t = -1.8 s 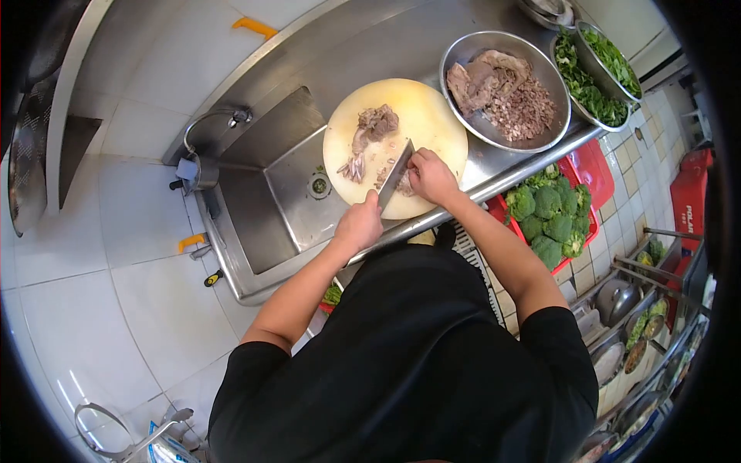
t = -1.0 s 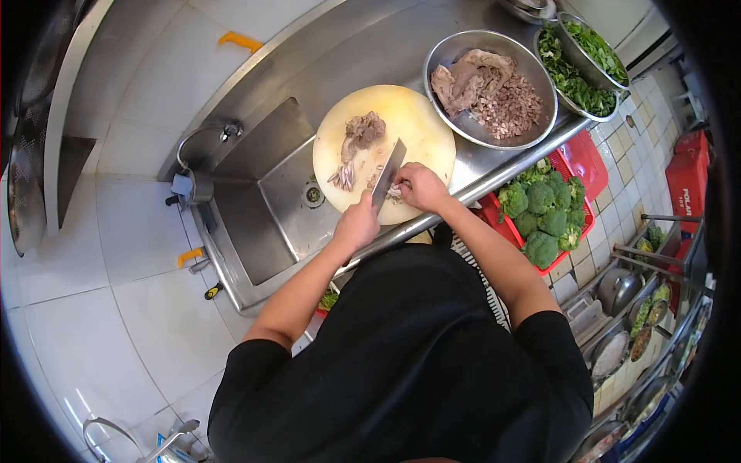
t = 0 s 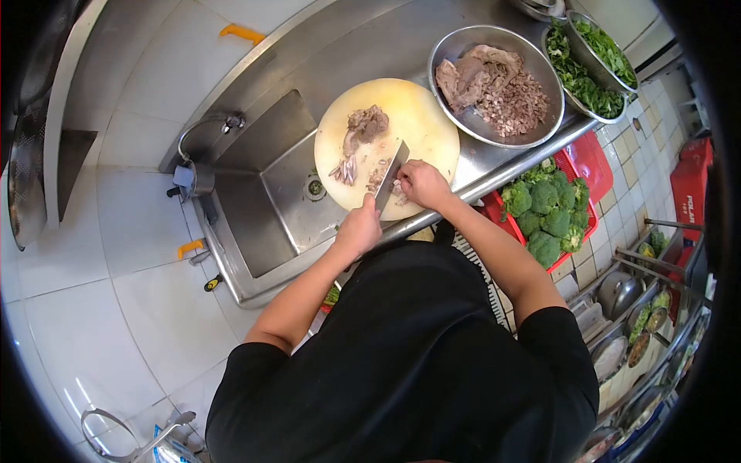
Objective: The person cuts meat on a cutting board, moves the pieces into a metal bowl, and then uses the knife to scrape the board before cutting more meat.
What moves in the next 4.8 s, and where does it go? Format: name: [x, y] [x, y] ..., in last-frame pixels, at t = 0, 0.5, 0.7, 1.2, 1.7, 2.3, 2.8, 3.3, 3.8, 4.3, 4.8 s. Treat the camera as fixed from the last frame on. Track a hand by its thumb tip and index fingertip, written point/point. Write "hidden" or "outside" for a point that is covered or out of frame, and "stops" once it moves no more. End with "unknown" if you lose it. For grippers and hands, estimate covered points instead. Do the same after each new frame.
steel cleaver with wooden handle: [391, 177] [392, 174] [388, 191] [396, 178] [396, 183] [393, 196] [401, 188] [406, 186] [408, 204] [413, 189] [360, 174]
portion of chopped meat: [397, 188] [398, 188] [383, 176] stops
left hand: [377, 215]/[368, 208] [373, 208]/[366, 200] [371, 227]/[363, 220] [381, 210]/[373, 204] [381, 214]/[372, 209] [379, 230]/[371, 225] [390, 224]/[381, 217] [391, 221]/[383, 215] [394, 237]/[386, 231] [400, 224]/[390, 218] [345, 215]/[343, 211]
right hand: [405, 180]/[404, 179] [409, 182]/[406, 182] [406, 185]/[405, 184] [412, 187]/[409, 185] [411, 199]/[410, 188] [409, 200]/[408, 191] [412, 200]/[412, 194] [421, 201]/[418, 196] [430, 196]/[427, 196] [429, 199]/[426, 198] [396, 198]/[415, 166]

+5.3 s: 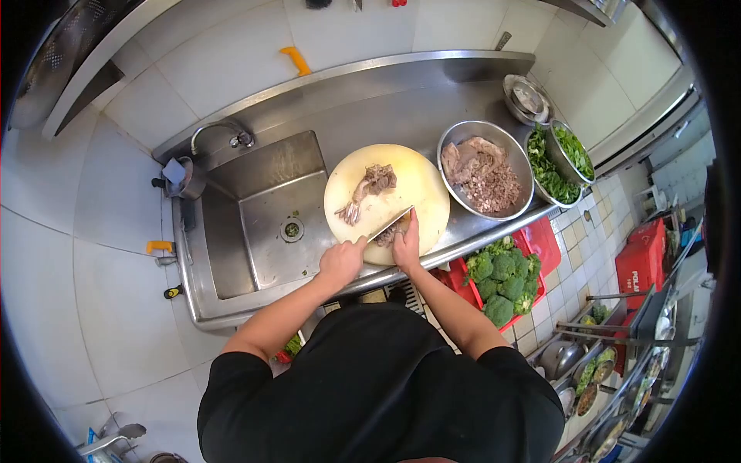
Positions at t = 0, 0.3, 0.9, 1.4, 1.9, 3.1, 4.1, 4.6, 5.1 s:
steel cleaver with wooden handle: [390, 223] [346, 224] [377, 237] [476, 171] [426, 174] [316, 221] [350, 230] [365, 224] [371, 233]
portion of chopped meat: [389, 233] [383, 231] [384, 222] [482, 172] hidden hidden hidden hidden hidden
bunch of meat strips: [348, 213] [348, 213] [348, 213] [348, 213] [348, 213] [382, 241] stops
left hand: [358, 250]/[357, 246] [336, 248]/[333, 249] [377, 263]/[378, 261] [464, 214]/[464, 209] [414, 203]/[411, 205] [304, 254]/[304, 253] [335, 259]/[329, 253] [350, 254]/[344, 248] [358, 266]/[351, 260]
right hand: [397, 231]/[414, 208] [383, 225]/[400, 207] [382, 218]/[394, 203] [471, 166]/[486, 158] [490, 201]/[498, 201] [380, 247]/[380, 227] [376, 245]/[385, 218] [381, 239]/[385, 221] [384, 233]/[384, 230]

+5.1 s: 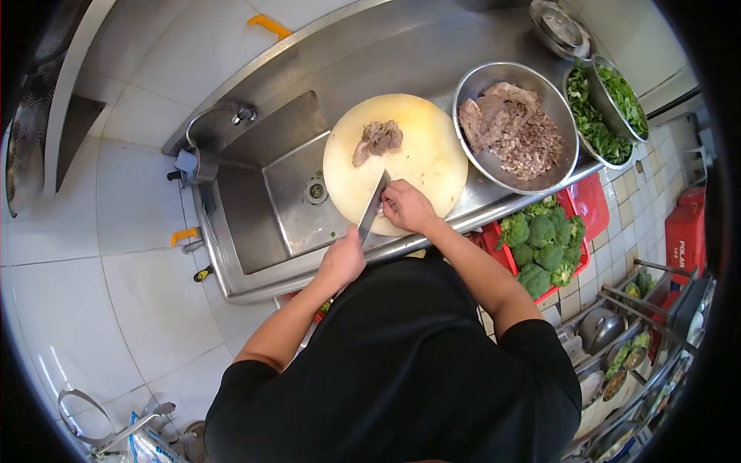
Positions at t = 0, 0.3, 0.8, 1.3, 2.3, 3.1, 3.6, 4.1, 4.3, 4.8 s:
steel cleaver with wooden handle: [373, 206] [376, 193] [384, 188] [388, 194] [389, 216] [389, 219] [400, 217] [403, 203] [349, 205] [393, 204]
bunch of meat strips: [383, 208] [383, 206] [391, 206] [393, 206] [389, 198] [390, 199] [393, 199] [393, 199] [393, 199] [399, 192]
left hand: [358, 245]/[351, 238] [361, 229]/[353, 221] [371, 223]/[364, 217] [377, 232]/[369, 225] [370, 252]/[364, 244] [369, 255]/[361, 249] [383, 253]/[374, 247] [387, 233]/[379, 228] [340, 233]/[340, 229] [400, 236]/[399, 230]
right hand: [388, 205]/[388, 201] [390, 206]/[390, 201] [394, 203]/[393, 198] [397, 203]/[398, 200] [409, 217]/[408, 211] [408, 220]/[408, 212] [417, 217]/[418, 215] [424, 218]/[423, 207] [418, 206]/[432, 179] [398, 184]/[412, 168]

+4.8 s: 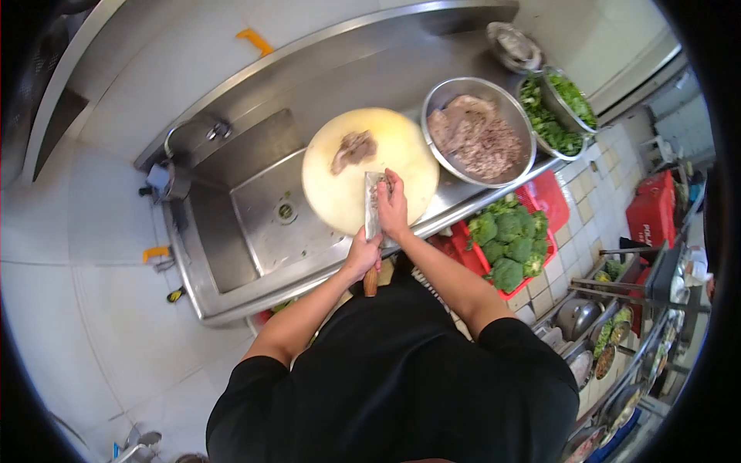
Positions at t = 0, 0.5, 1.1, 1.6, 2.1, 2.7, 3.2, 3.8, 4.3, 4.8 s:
steel cleaver with wooden handle: [373, 206] [472, 136] [358, 184] [360, 204] [355, 197] [360, 213] [357, 202] [347, 207] [327, 230] [426, 172]
bunch of meat strips: [380, 192] [495, 142] hidden hidden hidden hidden hidden hidden hidden hidden
small scrap of meat: hidden hidden hidden [491, 133] [373, 207] [373, 211] [374, 210] [374, 210] [373, 210] [448, 158]
left hand: [381, 236]/[379, 231] [458, 168]/[450, 159] [361, 213]/[356, 212] [355, 233]/[349, 230] [336, 229]/[331, 227] [336, 245]/[331, 241] [337, 240]/[331, 237] [332, 239]/[326, 235] [319, 252]/[321, 252] [410, 198]/[410, 196]
right hand: [379, 185]/[388, 172] [495, 130]/[497, 128] [500, 143]/[501, 144] [488, 133]/[489, 137] [377, 216]/[376, 210] [376, 212]/[377, 210] [382, 214]/[383, 212] [396, 202]/[394, 180] [384, 213]/[375, 205] [441, 163]/[447, 156]

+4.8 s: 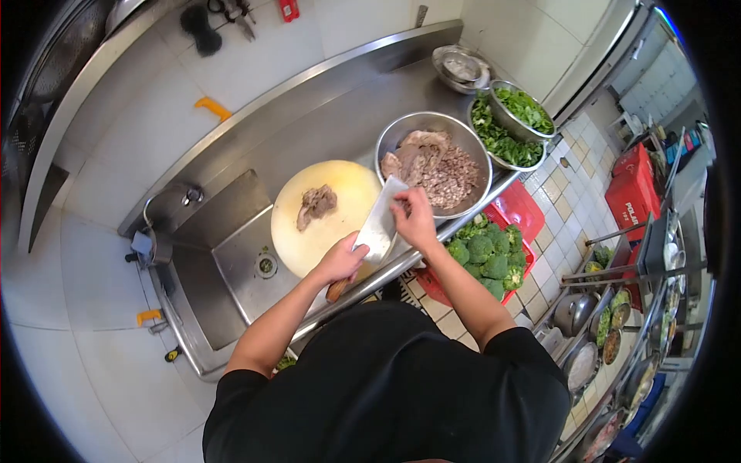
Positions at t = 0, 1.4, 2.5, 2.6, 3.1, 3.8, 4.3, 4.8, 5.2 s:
steel cleaver with wooden handle: [381, 219] [297, 264] [304, 256] [303, 259] [291, 252] [317, 244] [337, 220] [347, 216] [322, 257]
large chunk of cooked meat: [317, 203] [317, 203] [345, 231] [346, 230] [334, 222] [337, 228] [351, 232] [348, 239] [348, 237]
left hand: [369, 246]/[370, 244] [295, 290]/[291, 292] [299, 283]/[300, 278] [299, 286]/[300, 281] [288, 284]/[285, 281] [304, 277]/[298, 275] [321, 257]/[319, 247] [328, 252]/[325, 240] [303, 292]/[296, 284]
right hand: [394, 208]/[399, 199] [361, 186]/[359, 171] [330, 218]/[346, 208] [330, 217]/[344, 207] [335, 207]/[338, 206] [343, 217]/[353, 216] [352, 230]/[359, 221] [352, 238]/[355, 229] [355, 235]/[357, 226]

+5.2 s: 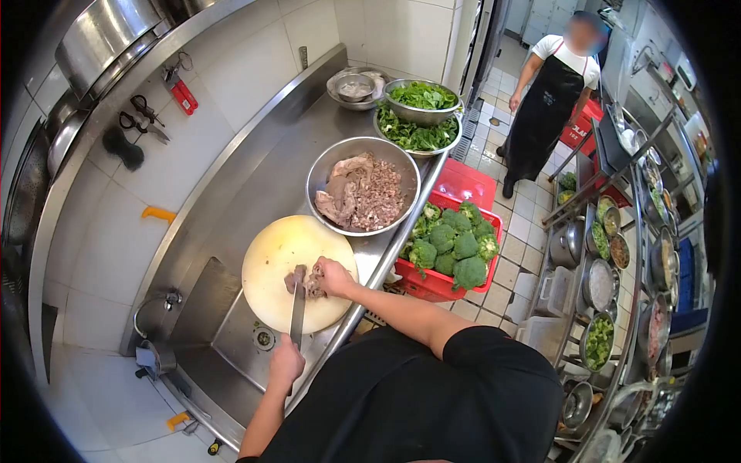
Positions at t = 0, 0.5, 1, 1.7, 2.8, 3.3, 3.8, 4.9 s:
steel cleaver with wooden handle: [298, 308] [295, 284] [295, 283] [297, 282] [290, 322] [299, 313] [302, 302] [307, 290]
large chunk of cooked meat: [314, 281] [317, 274] [317, 274] [317, 274] [306, 295] [315, 298] [321, 296] [323, 292]
left hand: [295, 344]/[286, 339] [294, 313]/[287, 312] [294, 314]/[287, 311] [297, 313]/[290, 313] [289, 352]/[284, 346] [301, 344]/[295, 341] [304, 332]/[297, 334] [307, 320]/[300, 321]
right hand: [319, 277]/[317, 268] [368, 213]/[373, 207] [508, 166]/[514, 173] [499, 181]/[504, 188] [319, 285]/[310, 282] [323, 299]/[313, 293] [328, 303]/[321, 298] [327, 299]/[321, 297]

